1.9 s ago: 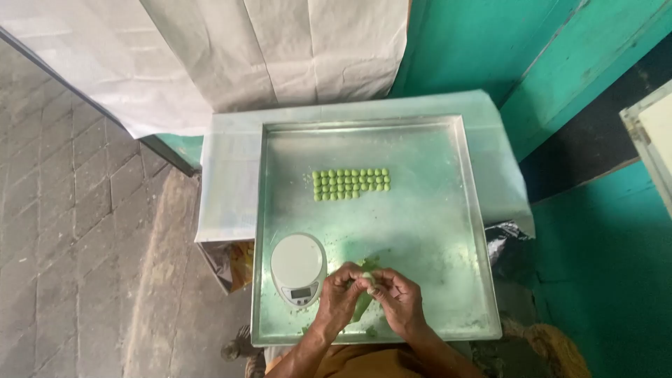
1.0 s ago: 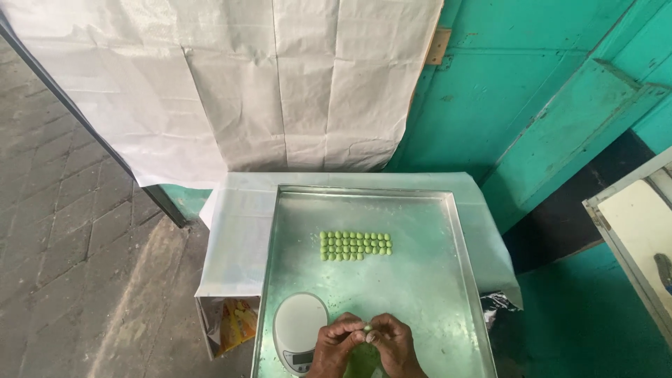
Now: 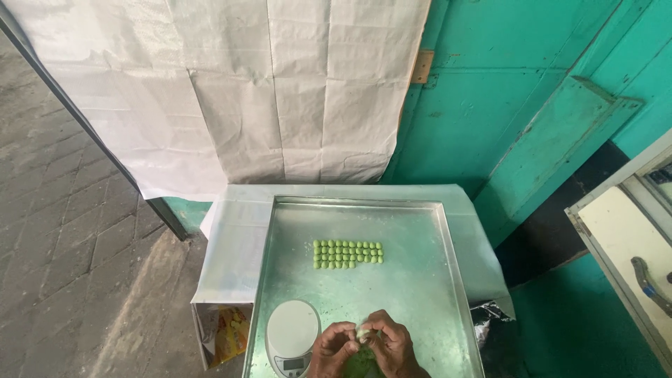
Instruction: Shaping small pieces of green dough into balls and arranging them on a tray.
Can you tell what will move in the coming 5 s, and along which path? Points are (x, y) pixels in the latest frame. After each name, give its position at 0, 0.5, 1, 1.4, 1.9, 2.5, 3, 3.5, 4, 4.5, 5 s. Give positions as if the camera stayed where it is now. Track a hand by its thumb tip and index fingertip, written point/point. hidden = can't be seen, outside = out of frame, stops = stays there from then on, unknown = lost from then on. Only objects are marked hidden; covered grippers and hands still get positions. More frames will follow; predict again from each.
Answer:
small green dough piece: (361, 333) (358, 344) (359, 340) (362, 340) (367, 345) (373, 345) (368, 350) (359, 341) (360, 348) (371, 343) (371, 351)
left hand: (356, 343)/(355, 326) (353, 336)/(356, 345) (355, 339)/(358, 347) (358, 336)/(361, 337) (363, 348)/(374, 353) (371, 347)/(372, 346) (363, 344)/(363, 351) (357, 338)/(356, 347) (354, 336)/(354, 357) (369, 348)/(370, 363) (366, 343)/(369, 357)
right hand: (367, 334)/(361, 328) (360, 344)/(357, 339) (362, 342)/(362, 339) (363, 342)/(361, 345) (372, 348)/(369, 344) (376, 345)/(371, 352) (370, 351)/(366, 352) (370, 342)/(357, 339) (363, 351)/(369, 335) (382, 346)/(367, 335) (372, 355)/(375, 339)

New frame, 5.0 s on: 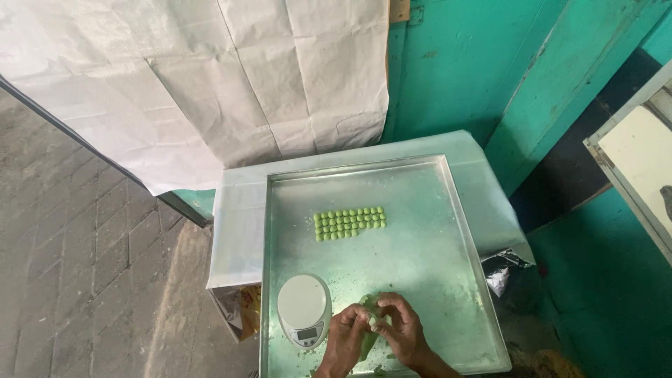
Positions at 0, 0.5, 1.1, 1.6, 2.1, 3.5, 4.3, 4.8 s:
small green dough piece: (373, 319) (376, 314) (368, 317) (360, 321) (353, 320) (371, 308) (373, 323) (364, 319)
left hand: (365, 313)/(370, 326) (377, 319)/(376, 328) (361, 311)/(364, 321) (354, 314)/(359, 331) (342, 323)/(351, 330) (367, 312)/(368, 309) (367, 318)/(371, 335) (356, 321)/(361, 337)
right hand: (375, 322)/(377, 307) (383, 310)/(379, 311) (370, 314)/(371, 316) (361, 319)/(367, 325) (358, 322)/(356, 320) (380, 310)/(372, 306) (371, 327)/(371, 312) (367, 329)/(365, 301)

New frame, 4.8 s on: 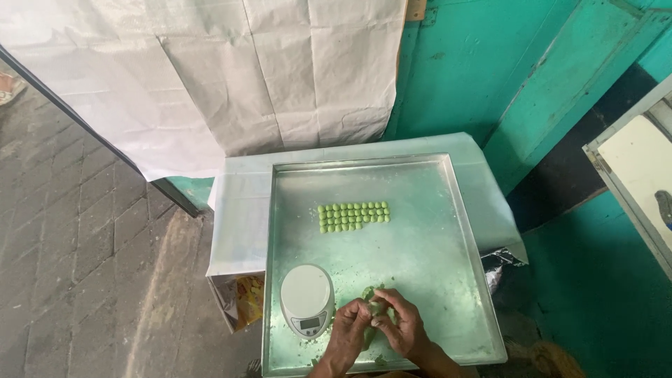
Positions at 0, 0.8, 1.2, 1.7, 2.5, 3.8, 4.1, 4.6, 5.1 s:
left hand: (367, 309)/(371, 325) (366, 312)/(378, 318) (366, 311)/(363, 317) (363, 306)/(367, 320) (370, 318)/(380, 307) (375, 312)/(373, 329) (373, 314)/(380, 302) (370, 316)/(379, 320) (364, 319)/(367, 298)
right hand: (376, 317)/(375, 291) (371, 311)/(370, 310) (373, 313)/(367, 311) (370, 315)/(367, 305) (379, 308)/(364, 312) (384, 312)/(371, 305) (381, 312)/(379, 305) (378, 312)/(377, 306) (375, 308)/(370, 313)

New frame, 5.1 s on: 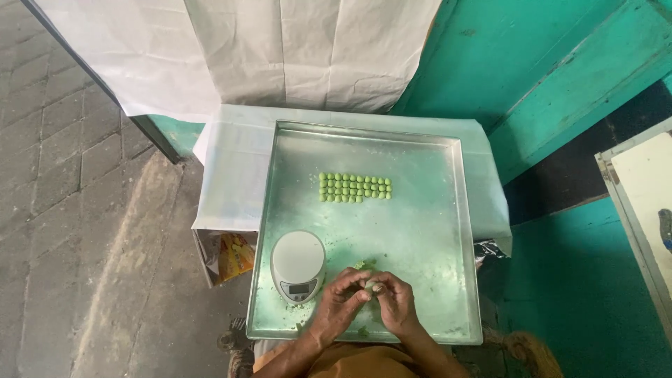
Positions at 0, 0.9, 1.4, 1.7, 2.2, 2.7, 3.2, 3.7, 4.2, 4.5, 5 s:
small green dough piece: (370, 285) (374, 289) (378, 286) (382, 293) (381, 286) (375, 292) (371, 282) (374, 281) (379, 284) (381, 290) (375, 284)
left hand: (368, 294)/(372, 274) (370, 285)/(356, 302) (374, 281)/(373, 287) (382, 289)/(388, 297) (376, 289)/(385, 292) (368, 289)/(377, 283) (366, 285)/(371, 278) (369, 283)/(373, 290) (377, 280)/(382, 285) (375, 278)/(373, 296) (358, 272)/(372, 291)
right hand: (374, 284)/(368, 287) (374, 287)/(369, 289) (377, 289)/(374, 283) (380, 291)/(378, 295) (388, 285)/(378, 277) (375, 293)/(376, 288) (376, 286)/(371, 280) (382, 280)/(372, 273) (383, 287)/(382, 278) (386, 289)/(381, 285) (379, 285)/(378, 278)

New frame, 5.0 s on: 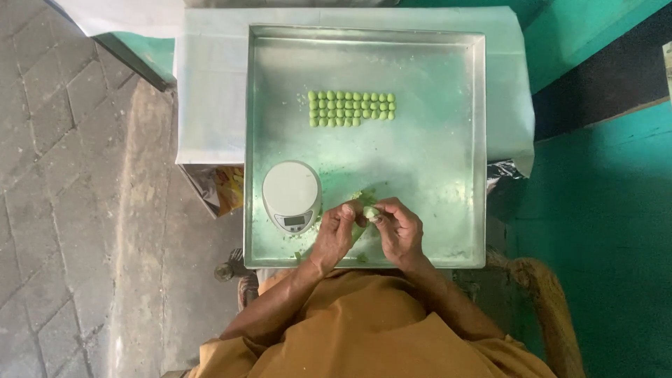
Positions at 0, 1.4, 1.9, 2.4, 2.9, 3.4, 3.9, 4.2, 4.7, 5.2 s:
small green dough piece: (371, 213) (367, 220) (377, 221) (378, 226) (370, 223) (371, 222) (368, 223) (373, 222) (378, 228) (377, 226)
left hand: (350, 202)/(367, 221) (360, 208)/(362, 217) (375, 215)/(380, 220) (378, 227)/(380, 208) (366, 219)/(368, 230) (371, 227)/(366, 221) (363, 214)/(367, 221) (370, 220)/(374, 226) (377, 220)/(380, 231) (363, 215)/(376, 231)
right hand: (375, 214)/(375, 207) (366, 225)/(372, 217) (380, 220)/(378, 214) (385, 227)/(374, 228) (371, 227)/(370, 219) (378, 222)/(370, 218) (374, 228)/(376, 216) (381, 221)/(378, 219) (388, 225)/(380, 223) (386, 224)/(380, 221)

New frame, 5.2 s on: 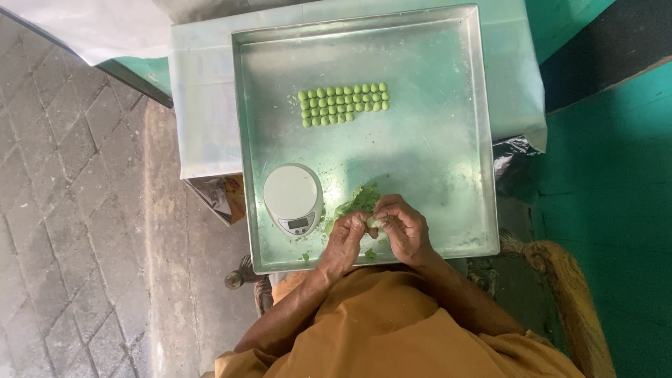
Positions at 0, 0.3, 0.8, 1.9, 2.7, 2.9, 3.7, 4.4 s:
left hand: (359, 212)/(375, 228) (369, 220)/(368, 229) (365, 228)/(363, 221) (364, 222)/(373, 215) (381, 210)/(384, 210) (377, 212)/(387, 224) (370, 218)/(375, 213) (362, 217)/(366, 222)

